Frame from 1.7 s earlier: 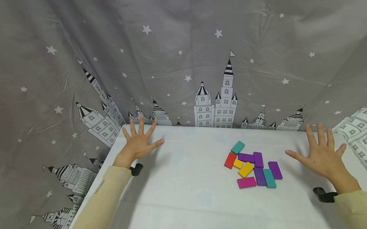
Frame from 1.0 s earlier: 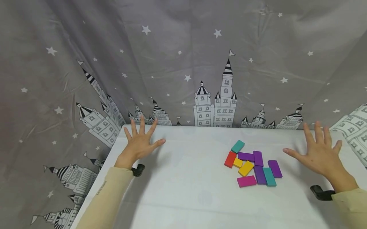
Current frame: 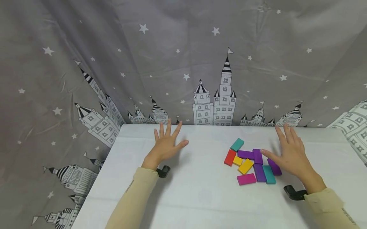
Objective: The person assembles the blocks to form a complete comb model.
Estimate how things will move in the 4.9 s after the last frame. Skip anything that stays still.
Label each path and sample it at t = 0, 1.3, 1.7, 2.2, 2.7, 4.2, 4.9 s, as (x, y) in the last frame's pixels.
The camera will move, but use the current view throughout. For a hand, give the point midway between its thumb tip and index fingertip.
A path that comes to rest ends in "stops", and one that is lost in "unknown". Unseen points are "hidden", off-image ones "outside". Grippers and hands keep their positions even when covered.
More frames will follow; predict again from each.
red rectangular block: (230, 158) (230, 158) (230, 158) (230, 157) (229, 156) (211, 151) (197, 148)
left hand: (178, 130) (214, 140) (222, 147) (223, 152) (224, 154) (205, 150) (192, 148)
right hand: (262, 138) (229, 149) (229, 148) (230, 143) stops

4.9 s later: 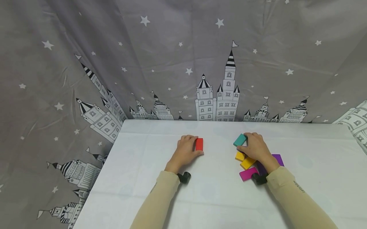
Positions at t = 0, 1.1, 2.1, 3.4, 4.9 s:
teal rectangular block: (240, 140) (229, 131) (204, 129) (200, 131) (200, 132)
left hand: (194, 144) (191, 143) (191, 143) (191, 143) (191, 134)
right hand: (234, 141) (223, 132) (198, 129) (195, 130) (230, 134)

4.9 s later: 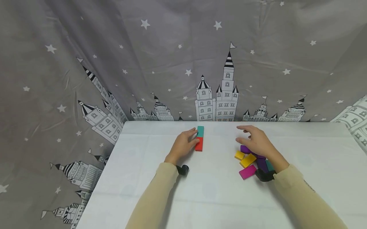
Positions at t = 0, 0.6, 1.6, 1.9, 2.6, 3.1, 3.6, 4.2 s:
purple rectangular block: (260, 151) (260, 151) (262, 148) (262, 149) (258, 144) (237, 146) (219, 152) (202, 157)
right hand: (230, 133) (251, 147) (255, 148) (255, 149) (252, 145) (232, 147) (213, 152) (197, 158)

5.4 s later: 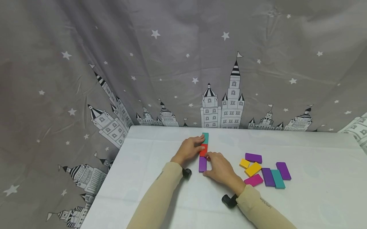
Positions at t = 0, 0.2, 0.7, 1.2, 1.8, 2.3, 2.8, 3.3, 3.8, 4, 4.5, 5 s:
small yellow square block: (245, 163) (245, 163) (245, 163) (245, 163) (245, 163) (242, 162) (242, 162) (240, 163) (236, 162) (232, 164) (224, 168) (213, 171)
right hand: (197, 165) (196, 164) (200, 162) (225, 155) (237, 159) (234, 161) (235, 161) (233, 161) (230, 162) (226, 164) (217, 168) (206, 172)

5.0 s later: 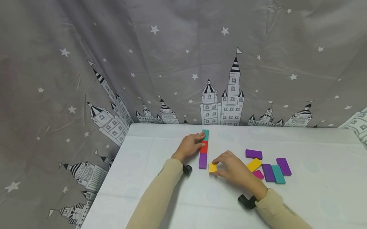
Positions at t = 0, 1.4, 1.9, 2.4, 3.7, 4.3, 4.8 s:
small yellow square block: (213, 168) (202, 173) stops
right hand: (206, 169) (196, 174) (196, 173) (197, 171) (243, 152) (248, 155) (239, 152)

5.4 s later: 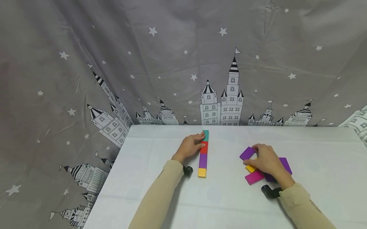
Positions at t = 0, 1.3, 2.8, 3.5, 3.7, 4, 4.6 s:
purple rectangular block: (247, 153) (232, 160) (202, 189) (202, 189) (201, 188) (201, 186) (201, 185)
right hand: (241, 155) (226, 161) (197, 188) (196, 188) (196, 188) stops

